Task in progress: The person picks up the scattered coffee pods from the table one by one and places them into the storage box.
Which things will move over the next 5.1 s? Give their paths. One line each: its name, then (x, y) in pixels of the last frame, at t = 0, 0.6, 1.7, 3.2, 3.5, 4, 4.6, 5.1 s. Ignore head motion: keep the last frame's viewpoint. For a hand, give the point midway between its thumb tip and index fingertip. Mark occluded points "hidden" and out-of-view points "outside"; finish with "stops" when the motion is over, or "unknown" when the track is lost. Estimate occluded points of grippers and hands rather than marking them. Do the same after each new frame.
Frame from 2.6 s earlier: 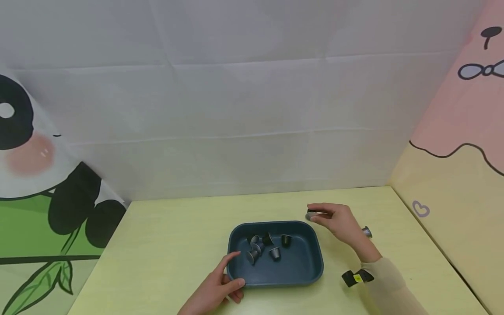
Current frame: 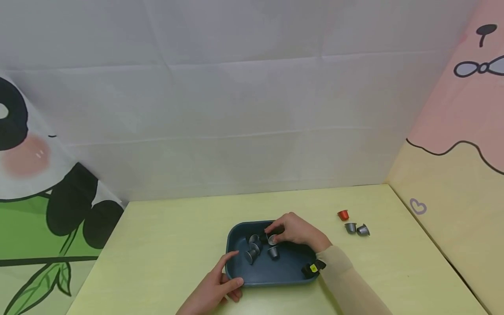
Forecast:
right hand: (262, 236) (261, 235) (278, 211) (352, 218) (358, 220) (351, 229) (354, 232) (356, 234)

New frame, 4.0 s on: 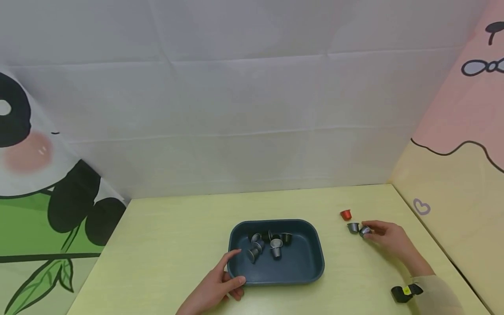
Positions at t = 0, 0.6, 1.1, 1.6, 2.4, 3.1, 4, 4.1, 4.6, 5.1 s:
gray coffee pod: (365, 231) (371, 234) (372, 235) (371, 235) (373, 231) (366, 224) (337, 212) (332, 211) (311, 204) (295, 201)
right hand: (354, 229) (357, 232) (359, 234) (359, 235) (360, 232) (353, 223) (326, 213) (322, 212) (300, 205) (284, 202)

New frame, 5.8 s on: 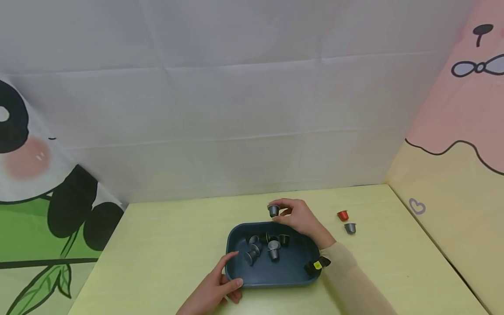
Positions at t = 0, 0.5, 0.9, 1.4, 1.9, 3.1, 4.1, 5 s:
gray coffee pod: (273, 211) (264, 231) (264, 241) (264, 242) (267, 250) stops
right hand: (264, 212) (254, 233) (255, 244) (256, 245) (255, 245) (254, 234) (280, 217) (314, 215)

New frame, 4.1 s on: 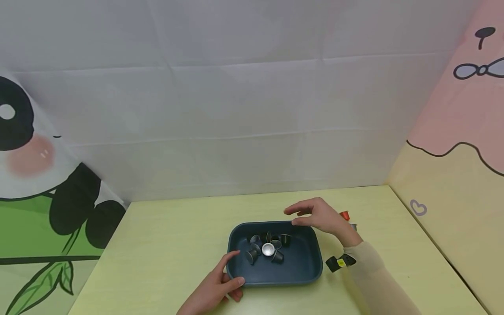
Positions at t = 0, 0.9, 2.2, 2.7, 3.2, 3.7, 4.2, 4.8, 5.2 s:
gray coffee pod: (354, 227) hidden (355, 232) (354, 232) (354, 231) (352, 227) (343, 224) (325, 226) (310, 221)
right hand: (281, 217) (315, 215) (340, 233) (341, 233) (341, 232) (340, 228) (331, 225) (312, 227) (297, 223)

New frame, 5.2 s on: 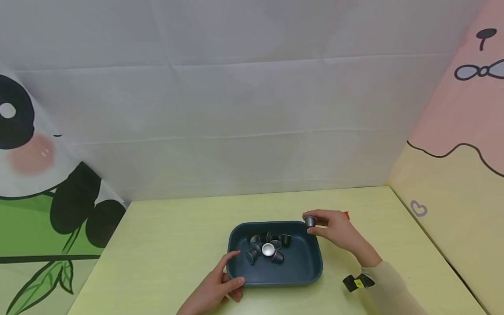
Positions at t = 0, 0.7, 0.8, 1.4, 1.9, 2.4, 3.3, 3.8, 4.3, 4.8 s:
gray coffee pod: (310, 221) (289, 210) (287, 209) (273, 212) (257, 230) (245, 244) (241, 255) stops
right hand: (297, 223) (278, 212) (276, 210) (262, 214) (246, 234) (236, 246) (234, 248) (235, 244) (239, 229) (251, 216)

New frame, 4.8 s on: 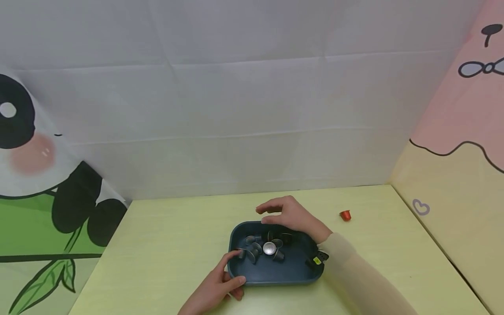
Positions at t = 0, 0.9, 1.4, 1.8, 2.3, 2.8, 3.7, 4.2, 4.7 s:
red coffee pod: (346, 215) (346, 215) (346, 215) (346, 216) (350, 225) (348, 227) (339, 218) (330, 217) (311, 220)
right hand: (252, 216) (310, 204) (330, 208) (336, 214) (339, 225) (338, 227) (330, 219) (320, 218) (301, 221)

